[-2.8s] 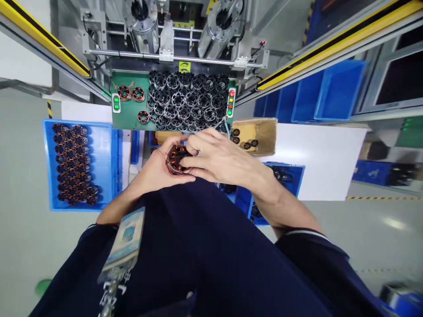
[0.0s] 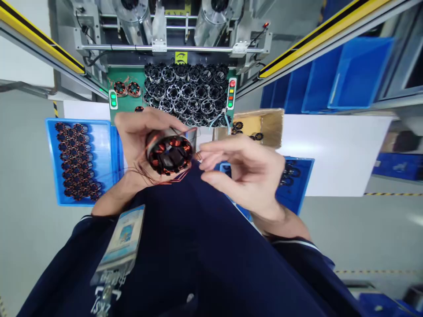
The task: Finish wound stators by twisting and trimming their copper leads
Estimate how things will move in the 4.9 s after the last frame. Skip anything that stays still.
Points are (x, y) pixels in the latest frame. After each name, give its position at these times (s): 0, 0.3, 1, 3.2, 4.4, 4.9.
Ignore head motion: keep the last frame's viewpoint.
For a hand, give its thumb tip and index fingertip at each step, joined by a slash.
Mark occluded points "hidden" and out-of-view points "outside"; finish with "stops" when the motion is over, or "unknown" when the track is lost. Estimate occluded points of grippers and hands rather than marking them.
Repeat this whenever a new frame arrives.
copper-wound stator: hidden (173, 143) (171, 152) (170, 151) (179, 166) (176, 170)
right hand: (191, 175)/(198, 151) (191, 163)/(196, 159) (187, 154)/(191, 152) (198, 174)/(187, 170) (202, 152)/(183, 120) (197, 174)/(212, 188)

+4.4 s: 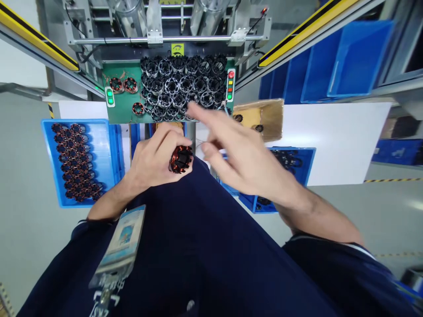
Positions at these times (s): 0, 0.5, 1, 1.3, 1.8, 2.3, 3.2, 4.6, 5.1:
copper-wound stator: (181, 159) (179, 162) (176, 168) (176, 164) (138, 166) (89, 155) (110, 110) (124, 107) (124, 107)
copper-wound stator: (116, 85) (116, 85) (116, 85) (116, 85) (116, 85) (116, 85) (131, 141) (165, 129) (157, 111)
left hand: (188, 156)/(187, 146) (201, 171)/(200, 154) (195, 180)/(191, 152) (187, 170)/(189, 155) (155, 173)/(155, 158) (108, 155)/(105, 154) (124, 108)/(121, 109) (201, 161)/(182, 121) (157, 107)/(171, 112)
right hand: (205, 143)/(184, 111) (203, 164)/(218, 178) (185, 175)/(207, 175) (209, 170)/(215, 154) (157, 165)/(174, 171) (128, 113)/(126, 108) (131, 151)/(145, 153) (205, 158)/(200, 155) (183, 171)/(181, 176)

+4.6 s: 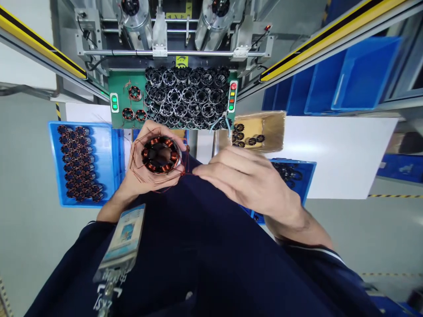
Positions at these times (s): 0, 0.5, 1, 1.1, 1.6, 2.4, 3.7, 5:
copper-wound stator: (160, 155) (155, 137) (166, 154) (160, 145) (163, 154) (189, 191) (180, 176) (177, 178)
left hand: (194, 181)/(178, 142) (155, 132)/(169, 130) (184, 173)/(170, 135) (179, 175)/(177, 129) (168, 158)/(179, 145) (203, 214)/(209, 157) (198, 171)/(189, 161) (198, 192)/(196, 173)
right hand: (199, 177)/(195, 174) (177, 190)/(175, 193) (184, 165)/(189, 159) (182, 175)/(189, 166) (184, 204)/(190, 189) (198, 184)/(203, 173) unknown

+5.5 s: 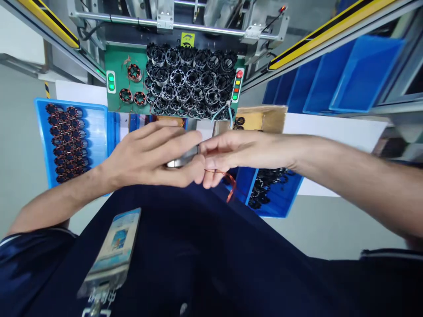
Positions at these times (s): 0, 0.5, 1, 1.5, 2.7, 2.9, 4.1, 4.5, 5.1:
copper-wound stator: (180, 157) (144, 160) (92, 129) (114, 100) (111, 98) stops
copper-wound stator: (134, 72) (134, 72) (134, 72) (134, 72) (110, 126) (132, 144) (161, 122) (181, 138) (162, 124)
left hand: (183, 160)/(196, 164) (156, 171)/(161, 155) (107, 133)/(102, 127) (124, 105)/(113, 97) (123, 164)/(125, 111) (157, 176)/(146, 125) (199, 127)/(181, 111) unknown
right hand: (200, 175)/(204, 174) (170, 159)/(184, 169) (152, 151)/(157, 153) (139, 111)/(143, 111) (114, 136)/(116, 129) (147, 161)/(117, 91) (239, 161)/(228, 160) (204, 150)/(206, 142) (186, 181)/(188, 174)

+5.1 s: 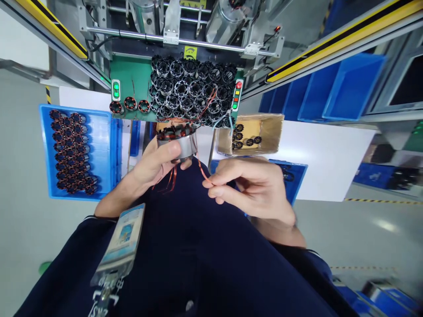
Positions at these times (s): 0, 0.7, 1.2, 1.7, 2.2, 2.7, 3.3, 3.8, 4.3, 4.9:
copper-wound stator: (177, 142) (179, 139) (190, 174) (180, 174) (181, 162) (192, 167) (186, 158) (194, 172) (205, 152) (215, 165)
left hand: (183, 143)/(190, 136) (183, 137)/(192, 129) (213, 203)/(213, 150) (224, 199)/(207, 162) (219, 192)/(197, 147) (218, 189)/(202, 153) (190, 158)/(194, 145) (215, 197)/(213, 160) (174, 200)/(186, 173) (219, 168)/(243, 153)
right hand: (200, 196)/(203, 189) (194, 176)/(193, 177) (218, 170)/(219, 164) (225, 149)/(231, 150) (209, 172)/(199, 170) (219, 193)/(214, 177) (229, 135)/(225, 127) (210, 167)/(215, 173) (218, 161)/(222, 167) (289, 168)/(249, 160)

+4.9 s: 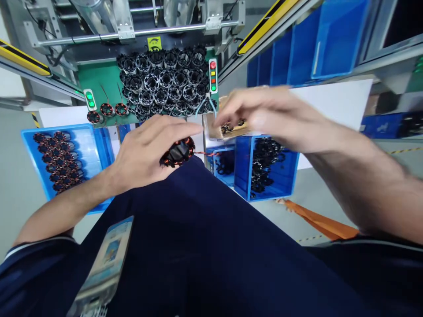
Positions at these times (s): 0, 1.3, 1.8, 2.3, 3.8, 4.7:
copper-wound stator: (178, 152) hidden (156, 158) (136, 154) (122, 154) (126, 159)
blue-handled wire cutters: (206, 101) (204, 103) (211, 104) (195, 119) (175, 162) (152, 154)
right hand: (231, 137)/(209, 139) (210, 104)/(209, 104) (216, 107)/(214, 107) (166, 135)/(158, 133) (167, 171)/(147, 162) (139, 160)/(148, 165)

